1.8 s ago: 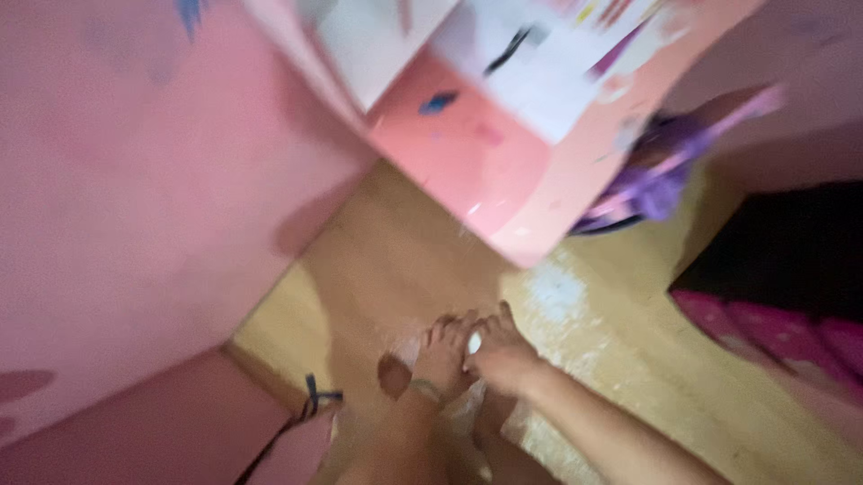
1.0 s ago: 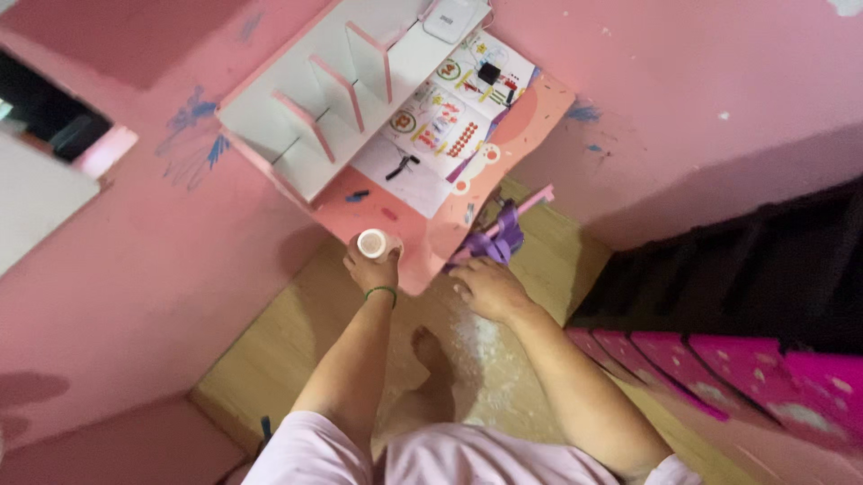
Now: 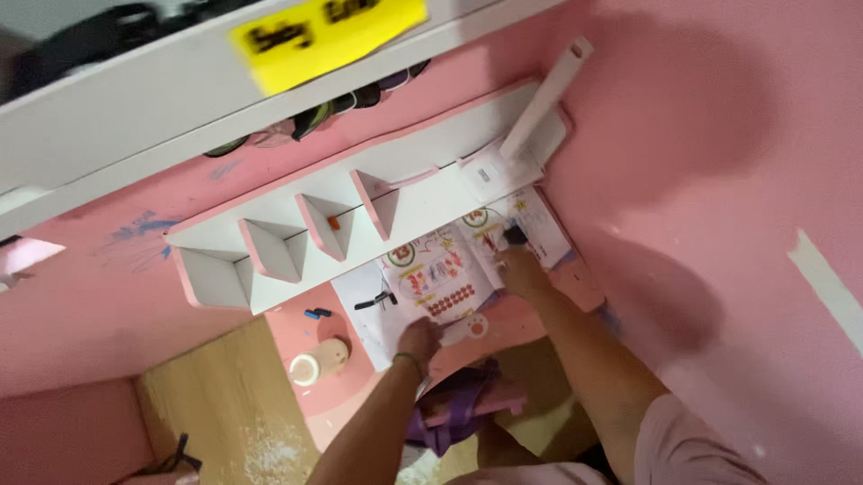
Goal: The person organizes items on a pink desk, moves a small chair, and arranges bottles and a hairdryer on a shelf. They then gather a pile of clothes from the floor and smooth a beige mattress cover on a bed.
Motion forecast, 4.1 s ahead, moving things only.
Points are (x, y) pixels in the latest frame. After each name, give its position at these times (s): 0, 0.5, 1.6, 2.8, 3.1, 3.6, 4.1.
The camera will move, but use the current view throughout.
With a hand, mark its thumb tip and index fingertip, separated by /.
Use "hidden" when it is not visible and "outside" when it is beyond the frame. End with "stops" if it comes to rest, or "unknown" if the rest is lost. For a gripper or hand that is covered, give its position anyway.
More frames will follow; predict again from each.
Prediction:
black charger plug: (514, 236) (524, 256) hidden (441, 151) (421, 202) (448, 207) (448, 207)
blue Fun Math workbook: (475, 256) (475, 256) (475, 256) (475, 256) (475, 256) (464, 277) (484, 274)
white desk lamp: (519, 135) (519, 135) (519, 135) (482, 156) (517, 157) stops
left hand: (429, 318)/(433, 314) (466, 309)/(472, 306) (443, 288)/(435, 277) (441, 164)/(428, 135) (415, 232)/(427, 203) (393, 326)/(355, 320) (434, 314)/(420, 312)
right hand: (498, 267)/(495, 258) (526, 274)/(525, 270) (444, 282)/(430, 254) (510, 72)/(497, 57) (529, 202)/(527, 182) (540, 271)/(543, 257) (535, 310)/(537, 293)

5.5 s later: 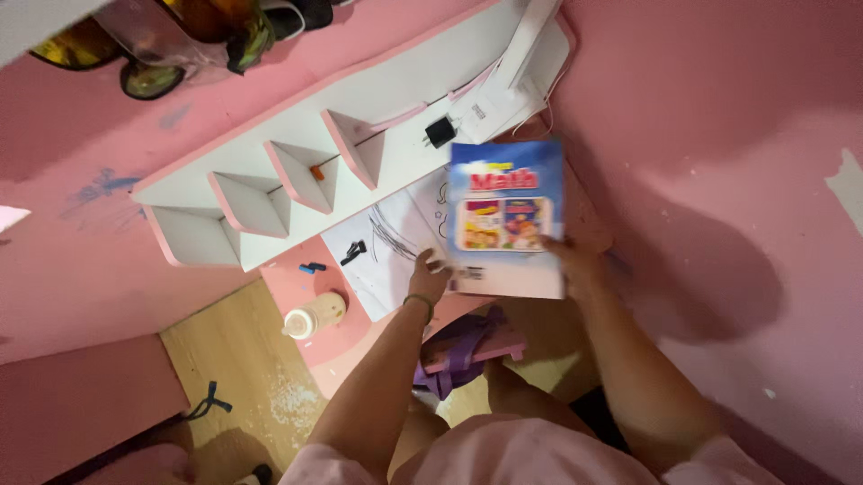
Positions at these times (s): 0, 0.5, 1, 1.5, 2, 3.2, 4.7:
blue Fun Math workbook: (506, 220) (417, 262) (415, 315) (416, 320) (410, 342) (379, 161) (461, 254)
pink unicorn coloring book: (398, 242) (398, 242) (444, 242) (468, 235) (402, 260) (422, 243) (528, 260)
black clip: (353, 252) (353, 252) (353, 252) hidden hidden hidden (397, 311)
left hand: (454, 265)/(435, 247) (396, 268)/(399, 266) (385, 327)/(382, 320) (374, 308)/(383, 303) (383, 245)/(384, 241) (409, 223)/(410, 221) (401, 313)/(398, 304)
right hand: (540, 238)/(536, 231) (458, 293)/(457, 269) (519, 252)/(529, 241) (529, 246)/(534, 231) (409, 324)/(405, 307) (465, 236)/(476, 207) (444, 201)/(450, 195)

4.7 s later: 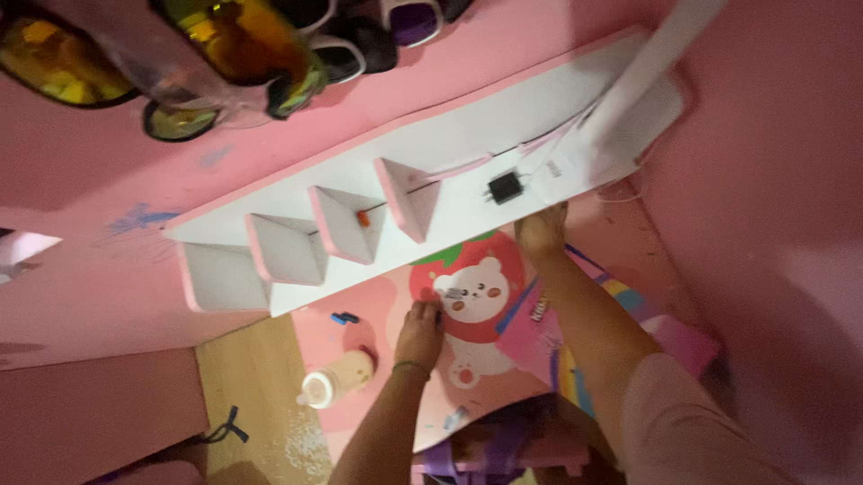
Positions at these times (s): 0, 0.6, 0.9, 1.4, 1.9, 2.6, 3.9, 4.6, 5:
baby bottle: (336, 380) (336, 380) (336, 380) (336, 380) (336, 380) (286, 370) (329, 316) (346, 317) (357, 318)
black clip: (437, 318) (417, 300) (417, 303) (455, 287) (386, 200) stops
short blue crayon: (344, 318) (344, 318) (344, 318) (344, 318) (344, 318) hidden (383, 205) hidden hidden
bunch of yellow and blue crayons: hidden hidden (420, 228) (467, 279) (400, 226) stops
left hand: (441, 318)/(440, 307) (428, 309)/(427, 299) (429, 308)/(432, 302) (456, 284)/(460, 279) (410, 263)/(415, 252) (401, 380)/(383, 326) (408, 314)/(380, 285) (410, 308)/(381, 287) (400, 299)/(363, 284)
right hand: (517, 206)/(525, 200) (433, 211)/(438, 196) (453, 253)/(452, 238) (493, 264)/(484, 271) (458, 254)/(459, 252) (386, 316)/(372, 313) (452, 221)/(451, 208) (473, 270)/(480, 258) (465, 297)/(470, 290)

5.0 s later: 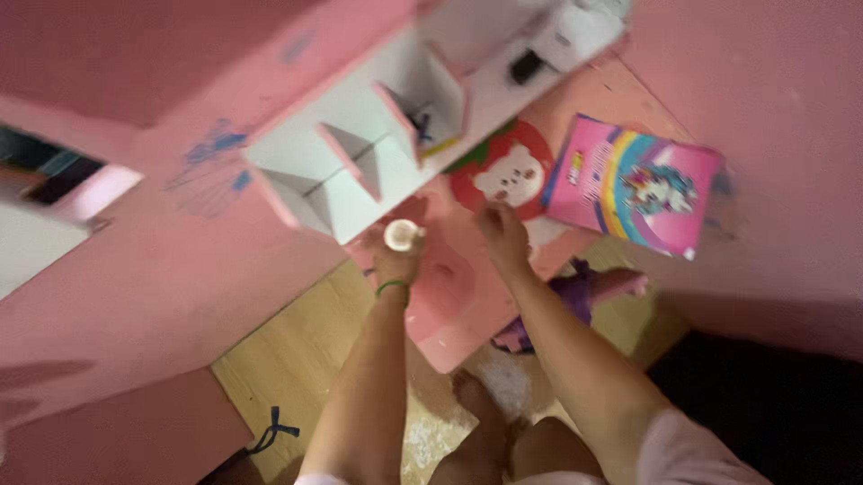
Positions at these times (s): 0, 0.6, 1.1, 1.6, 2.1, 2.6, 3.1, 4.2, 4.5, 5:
baby bottle: (401, 237) (380, 212) stops
small pink chair with purple bag: (566, 307) (565, 286) (598, 313) (534, 378) (394, 361) (373, 381) stops
dark green crayon piece: hidden hidden hidden hidden (509, 274) (509, 274) (509, 274) hidden hidden (556, 348)
left hand: (422, 235)/(379, 236) (521, 342)/(528, 304) (582, 421)/(604, 381) outside/(558, 457) (423, 479)/(405, 427) (522, 384)/(521, 357) (537, 356)/(530, 341) (566, 422)/(543, 408) (568, 396)/(552, 381) (564, 358)/(555, 350)
right hand: (483, 211)/(486, 203) (558, 278)/(564, 274) (627, 359)/(634, 349) (591, 415)/(599, 403) (434, 401)/(438, 374) (543, 371)/(537, 355) (570, 321)/(563, 310) (562, 338)/(562, 338) (574, 341)/(570, 345) (555, 337)/(542, 336)

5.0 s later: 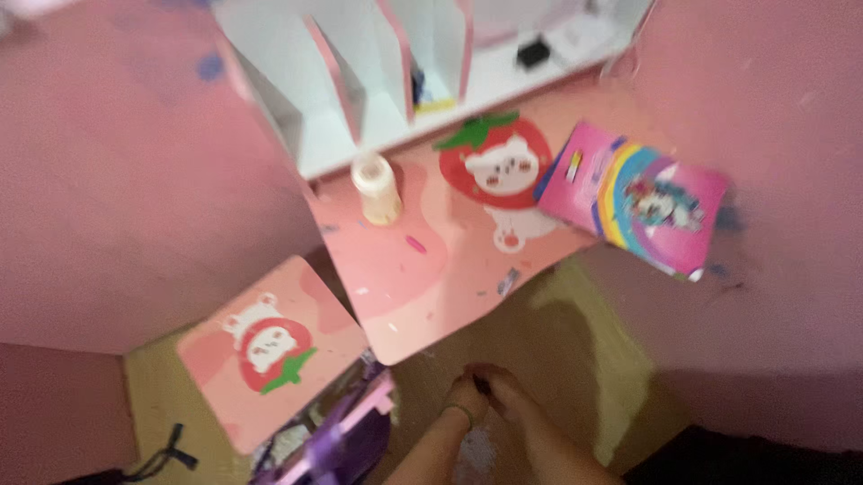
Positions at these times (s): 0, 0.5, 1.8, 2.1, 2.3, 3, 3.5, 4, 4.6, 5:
baby bottle: (376, 189) (376, 189) (376, 189) (376, 189) (376, 189) (376, 189) (376, 189) (376, 189) (368, 164) (383, 137)
pink unicorn coloring book: (636, 198) (636, 198) (575, 240) (531, 253) (553, 219) (585, 146) stops
pink crayon: (415, 244) (415, 244) (415, 244) (415, 244) (415, 244) (415, 244) (419, 260) (438, 77) hidden hidden
dark green crayon piece: (481, 385) (485, 320) hidden hidden hidden hidden hidden hidden hidden hidden
gray crayon wrapper scrap: (508, 282) (508, 282) (508, 282) (508, 282) (508, 282) (508, 282) (508, 282) (508, 282) (485, 319) (454, 256)
left hand: (483, 392)/(478, 384) (426, 305)/(424, 296) (416, 179)/(405, 158) (499, 264)/(497, 268) (501, 223)/(504, 225) (444, 302)/(441, 293) (411, 342)/(415, 335) (384, 260)/(386, 257) (396, 192)/(334, 176) (413, 164)/(369, 157)
right hand: (478, 366)/(467, 366) (476, 302)/(463, 306) (605, 234)/(634, 191) (582, 245)/(583, 231) (629, 238)/(616, 223) (588, 215)/(587, 173) (424, 283)/(414, 278) (434, 99)/(431, 90) (485, 317)/(478, 313) (450, 244)/(442, 221)

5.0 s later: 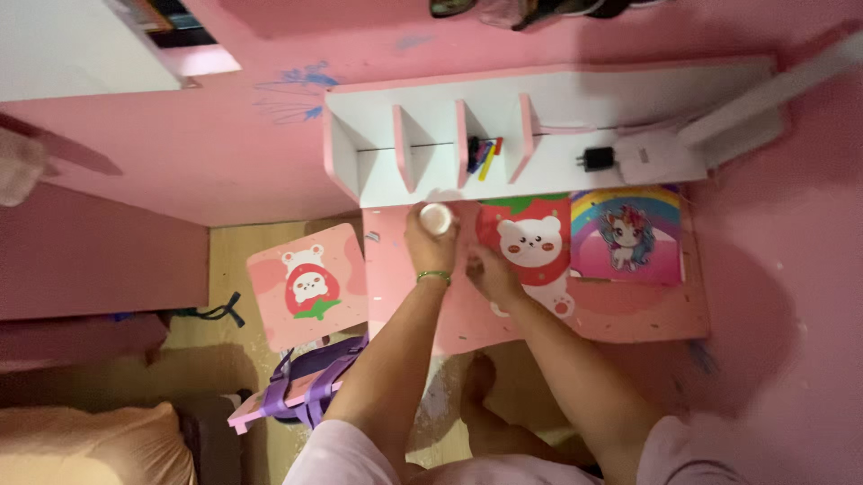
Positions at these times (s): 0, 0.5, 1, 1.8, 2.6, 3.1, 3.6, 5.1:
baby bottle: (436, 220) (401, 173) (377, 98) stops
small pink chair with purple bag: (307, 323) (307, 323) (307, 323) (275, 296) (349, 303) (449, 335) (567, 298) (584, 299)
gray crayon wrapper scrap: (473, 260) (420, 215) (369, 170) hidden hidden hidden hidden hidden
left hand: (455, 220)/(423, 203) (407, 187)/(394, 165) (377, 199)/(370, 182) (279, 361)/(271, 363) (329, 385)/(330, 386) (389, 376)/(394, 369) (488, 325)/(482, 308) (342, 335)/(344, 322)
right hand: (469, 270)/(468, 249) (432, 191)/(433, 177) (391, 188)/(394, 178) (371, 317)/(388, 313) (430, 344)/(436, 334) (505, 377)/(507, 369) (537, 329)/(567, 333) (375, 385)/(367, 348)

